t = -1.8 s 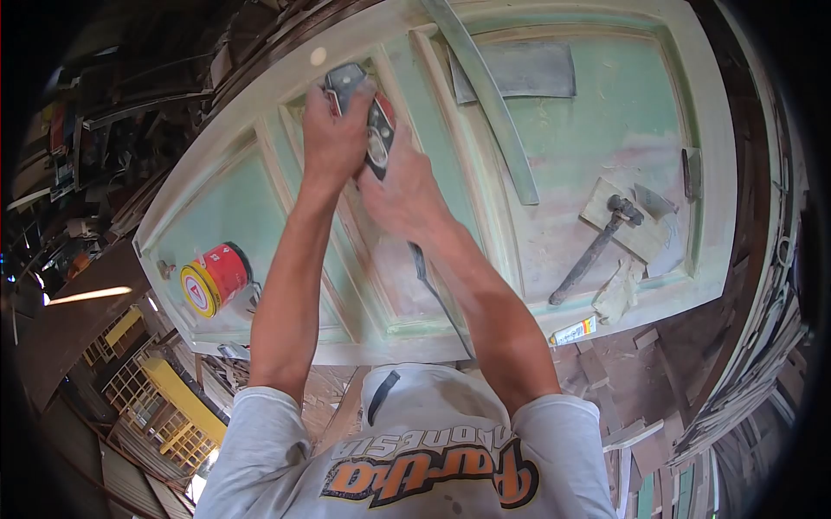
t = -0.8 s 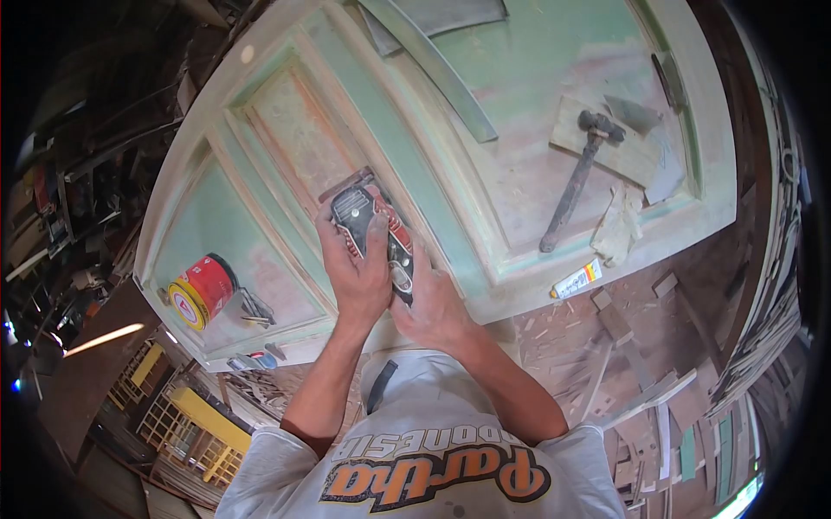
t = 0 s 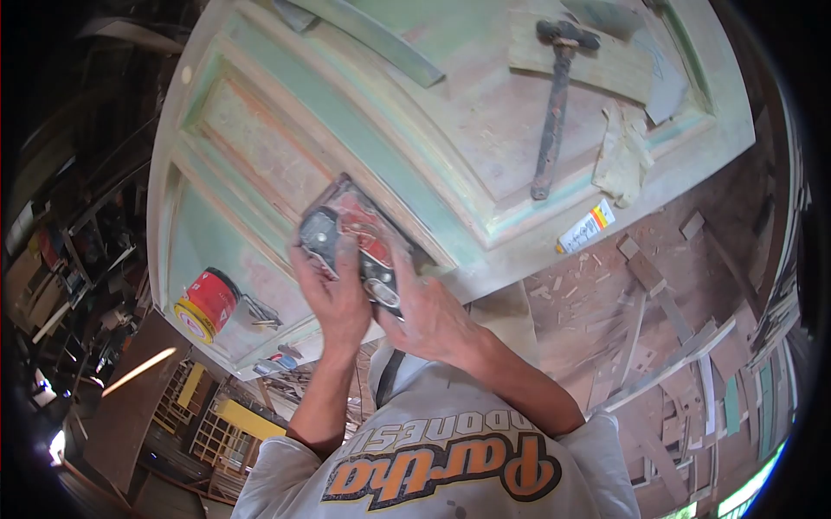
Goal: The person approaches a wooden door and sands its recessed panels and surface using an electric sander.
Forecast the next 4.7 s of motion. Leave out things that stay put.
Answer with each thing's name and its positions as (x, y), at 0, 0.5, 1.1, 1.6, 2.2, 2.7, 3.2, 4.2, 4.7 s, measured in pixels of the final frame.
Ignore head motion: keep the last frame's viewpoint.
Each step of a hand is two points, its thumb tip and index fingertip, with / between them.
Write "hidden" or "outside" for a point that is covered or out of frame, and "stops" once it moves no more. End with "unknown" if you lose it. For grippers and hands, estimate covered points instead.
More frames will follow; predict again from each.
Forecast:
red and black electric sander: (360, 245) (370, 249) (303, 193) (215, 111) (236, 134) (339, 222) (366, 250) (206, 101) (242, 139)
left hand: (341, 237)/(320, 216) (343, 244)/(330, 225) (279, 172)/(273, 162) (195, 86)/(196, 90) (216, 107)/(215, 108) (326, 208)/(302, 191) (360, 237)/(335, 219) (187, 72)/(190, 86) (223, 109)/(219, 112)
right hand: (383, 309)/(402, 226) (383, 320)/(404, 240) (324, 257)/(347, 175) (230, 159)/(253, 107) (254, 181)/(274, 120) (363, 286)/(382, 201) (394, 311)/(404, 239) (214, 147)/(243, 104) (263, 191)/(282, 136)

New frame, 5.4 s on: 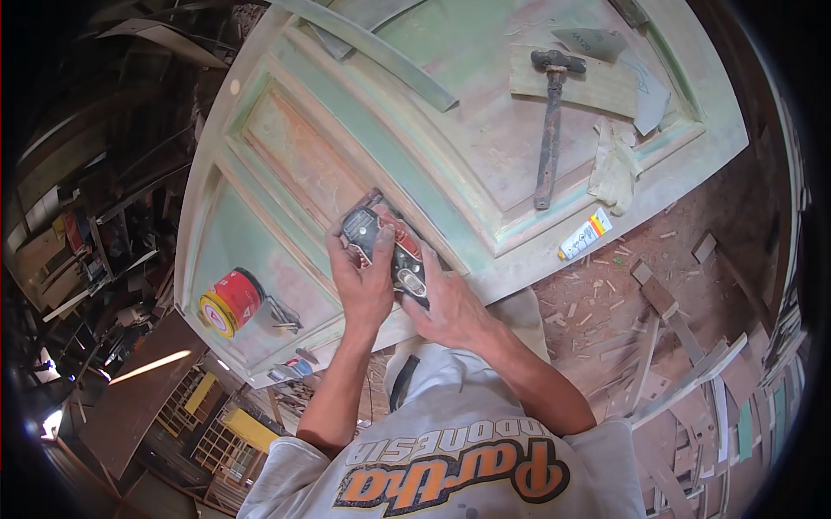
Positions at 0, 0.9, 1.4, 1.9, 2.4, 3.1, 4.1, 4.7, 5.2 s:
red and black electric sander: (387, 244) (325, 309) (358, 347) (394, 352) (391, 346) (333, 355) (378, 316) (384, 305) (379, 303)
left hand: (385, 228)/(363, 214) (291, 319)/(298, 299) (355, 364)/(350, 338) (411, 372)/(389, 356) (414, 375)/(396, 349) (343, 413)/(312, 385) (385, 349)/(362, 312) (383, 340)/(359, 301) (376, 341)/(346, 296)
right hand: (406, 299)/(423, 231) (367, 322)/(338, 282) (408, 357)/(344, 330) (436, 366)/(377, 332) (426, 367)/(375, 334) (391, 374)/(384, 341) (387, 339)/(400, 304) (393, 339)/(401, 295) (383, 341)/(398, 294)

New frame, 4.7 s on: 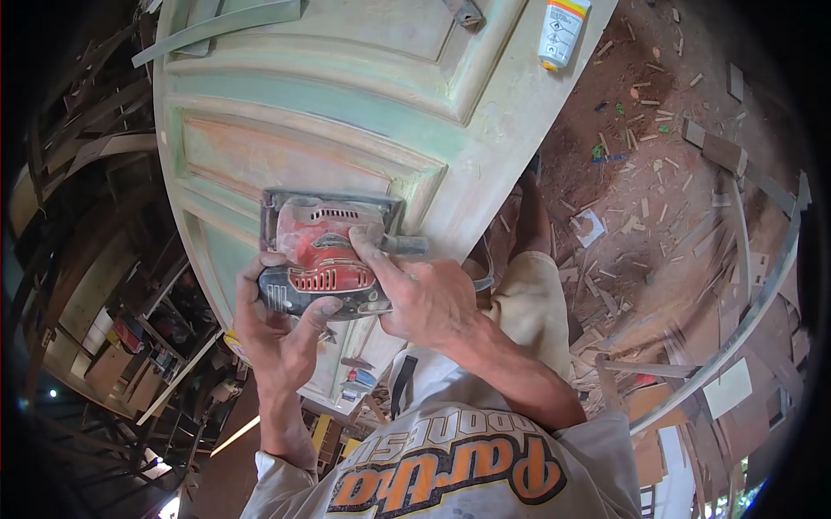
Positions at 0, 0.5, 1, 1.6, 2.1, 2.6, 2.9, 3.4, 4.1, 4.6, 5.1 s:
red and black electric sander: (330, 254) (315, 252) (258, 300) (309, 328) (339, 276) (339, 245) (339, 242) (339, 249) (346, 235) stops
left hand: (332, 301)/(282, 258) (312, 303)/(254, 256) (312, 376)/(228, 323) (316, 389)/(304, 318) (342, 347)/(362, 267) (332, 322)/(367, 240) (336, 319)/(377, 238) (334, 324)/(376, 241) (334, 316)/(384, 231) (344, 312)/(394, 230) (321, 317)/(369, 241)
right hand: (384, 302)/(357, 234) (366, 308)/(345, 232) (287, 396)/(276, 331) (355, 368)/(351, 331) (385, 290)/(364, 286) (386, 267)/(366, 266) (393, 263)/(369, 259) (395, 266)/(366, 261) (403, 259)/(371, 253) (404, 259)/(373, 251) (390, 267)/(366, 256)

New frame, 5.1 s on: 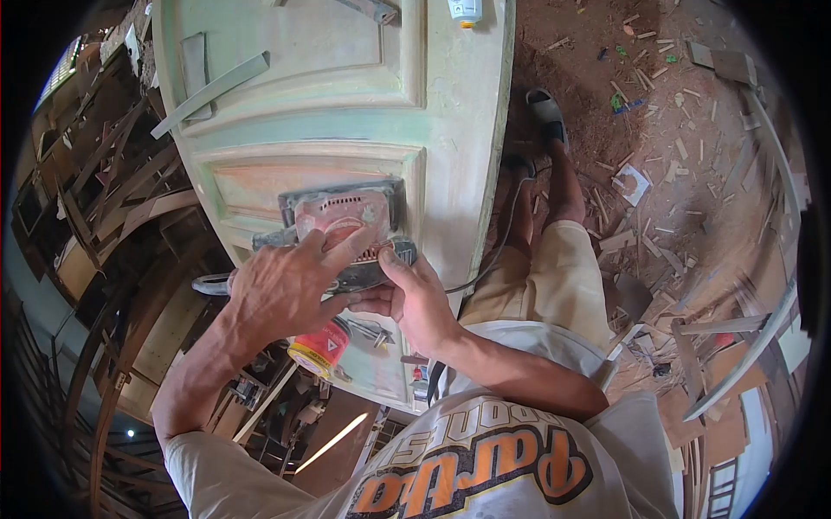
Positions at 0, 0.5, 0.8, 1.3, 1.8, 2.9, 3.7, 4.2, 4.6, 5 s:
red and black electric sander: (340, 234) (342, 243) (337, 232) (339, 227) (343, 251) (341, 226) (340, 246) (341, 249) (339, 237) (339, 250)
left hand: (336, 304)/(361, 230) (336, 307)/(360, 237) (333, 294)/(360, 221) (326, 290)/(356, 215) (338, 314)/(365, 245) (339, 285)/(358, 212) (338, 299)/(358, 233) (331, 301)/(358, 237) (326, 293)/(355, 226) (330, 303)/(356, 238)
right hand: (386, 249)/(371, 246) (382, 256)/(370, 256) (380, 244)/(368, 243) (378, 236)/(366, 234) (380, 266)/(370, 264) (376, 233)/(360, 228) (379, 249)/(358, 254) (379, 253)/(359, 257) (375, 243)/(353, 245) (375, 259)/(360, 257)

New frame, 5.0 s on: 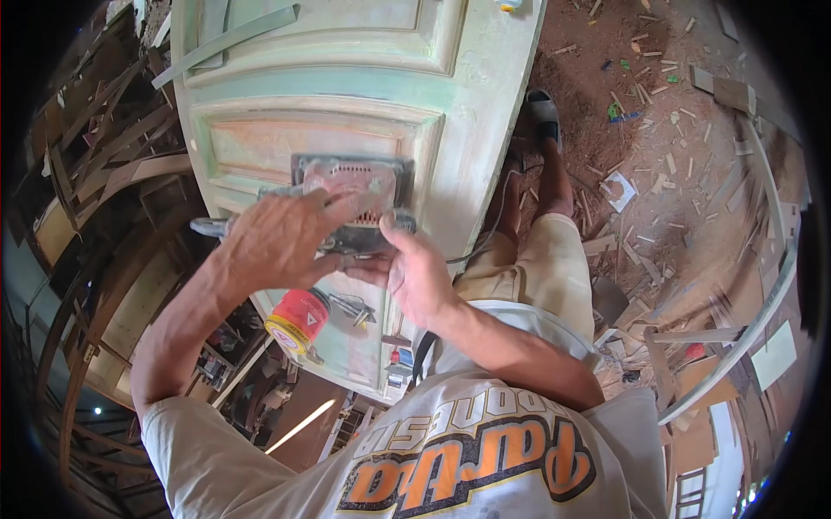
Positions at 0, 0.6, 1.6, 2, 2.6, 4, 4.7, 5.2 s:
red and black electric sander: (348, 204) (352, 170) (348, 170) (346, 207) (346, 199) (319, 360) (276, 241) (276, 141)
left hand: (331, 259)/(370, 191) (335, 221)/(363, 152) (333, 225)/(357, 159) (338, 262)/(369, 194) (338, 255)/(364, 187) (309, 378)/(294, 352) (258, 253)/(273, 235) (367, 238)/(365, 201)
right hand: (385, 216)/(366, 216) (391, 173)/(360, 182) (392, 173)/(360, 184) (391, 213)/(364, 220) (390, 211)/(363, 216) (501, 279)/(483, 224) (324, 283)/(305, 227) (288, 153)/(314, 110)

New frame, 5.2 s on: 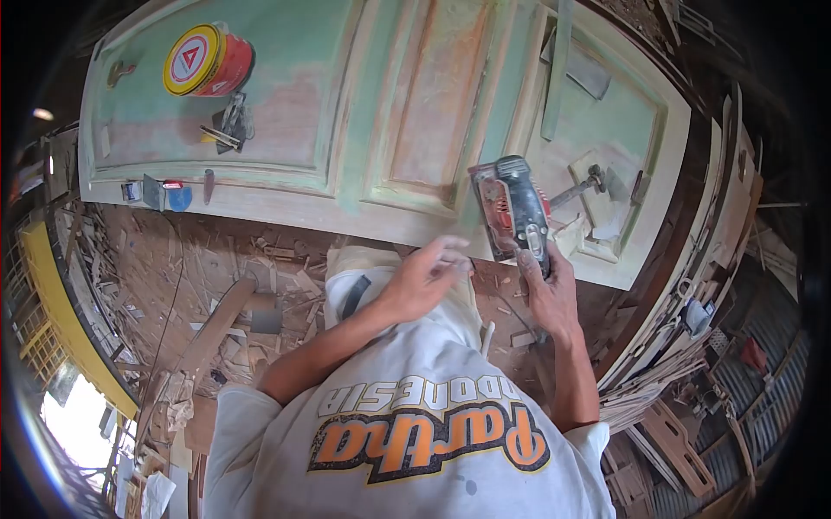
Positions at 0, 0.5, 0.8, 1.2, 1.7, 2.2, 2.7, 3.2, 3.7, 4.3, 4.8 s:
red and black electric sander: (510, 208) (521, 129) (500, 29) outside outside outside outside outside outside outside outside
left hand: (464, 267)/(464, 245) (492, 150)/(481, 117) (508, 15)/outside outside outside outside outside outside outside outside outside
right hand: (519, 255)/(520, 244) (525, 192)/(518, 179) (490, 57)/(488, 53) outside outside outside outside outside outside outside outside

